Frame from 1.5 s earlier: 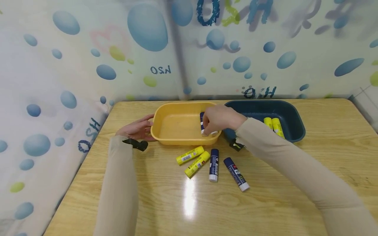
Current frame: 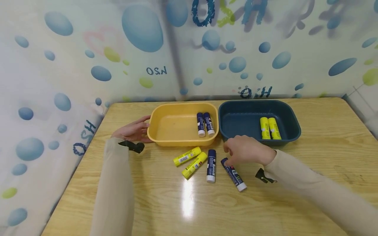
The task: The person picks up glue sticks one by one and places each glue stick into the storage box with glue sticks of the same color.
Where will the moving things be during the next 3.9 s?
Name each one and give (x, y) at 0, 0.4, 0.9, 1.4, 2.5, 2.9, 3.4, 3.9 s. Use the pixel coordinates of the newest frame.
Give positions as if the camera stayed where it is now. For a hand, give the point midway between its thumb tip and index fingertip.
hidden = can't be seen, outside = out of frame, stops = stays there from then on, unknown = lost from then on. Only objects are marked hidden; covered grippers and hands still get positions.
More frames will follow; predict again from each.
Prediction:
dark blue glue stick: (234, 175) (234, 175) (232, 175) (232, 174) (226, 163) (220, 159) (212, 155) (205, 142)
right hand: (223, 161) (227, 169) (222, 169) (220, 168) (214, 158) (208, 153) (201, 149) (195, 137)

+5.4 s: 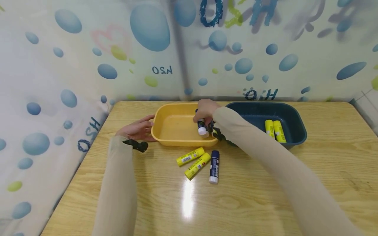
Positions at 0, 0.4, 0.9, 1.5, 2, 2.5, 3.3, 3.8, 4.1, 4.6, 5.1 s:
dark blue glue stick: (214, 167) (214, 167) (214, 167) (214, 167) (214, 167) (214, 167) (214, 167) (214, 167) (214, 169) (216, 174) (214, 177)
right hand: (195, 118) (194, 121) (192, 123) (193, 124) (198, 124) (210, 131) (213, 157) (210, 169) (211, 169) (213, 172) (209, 175)

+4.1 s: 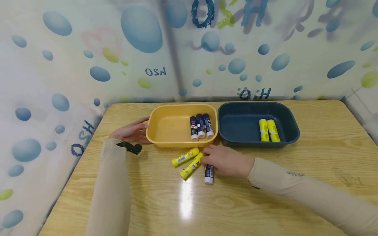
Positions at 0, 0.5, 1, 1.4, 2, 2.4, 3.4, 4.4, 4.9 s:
dark blue glue stick: (209, 170) (211, 175) (210, 177) (208, 175) (205, 167) (203, 158) (192, 133) (185, 132) (183, 136)
right hand: (206, 170) (208, 172) (204, 176) (204, 175) (202, 167) (201, 159) (193, 136) (187, 130) (184, 134)

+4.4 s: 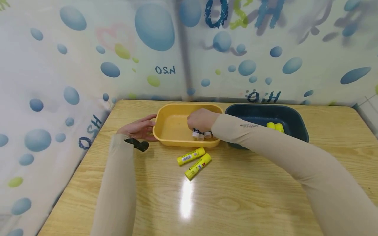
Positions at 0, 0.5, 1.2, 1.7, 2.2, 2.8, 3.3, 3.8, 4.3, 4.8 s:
right hand: (194, 130) (191, 133) (186, 134) (189, 131) (197, 133) (211, 136) (217, 140) (217, 148) (201, 165) (193, 168)

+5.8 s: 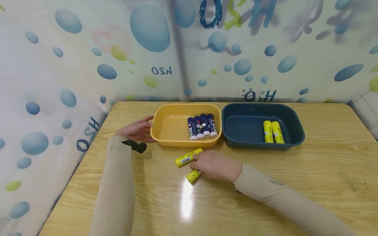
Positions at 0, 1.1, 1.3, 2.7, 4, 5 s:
yellow glue stick: (197, 173) (224, 157) (230, 153) (251, 129) (259, 135) (262, 133)
right hand: (192, 172) (222, 155) (229, 152) (252, 130) (253, 136) (247, 130)

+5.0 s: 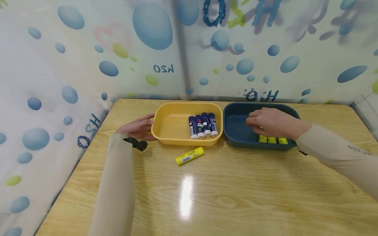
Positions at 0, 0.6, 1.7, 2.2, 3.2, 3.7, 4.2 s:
right hand: (249, 130) (238, 144) (220, 162) (206, 161) (187, 155) (188, 155) (194, 157)

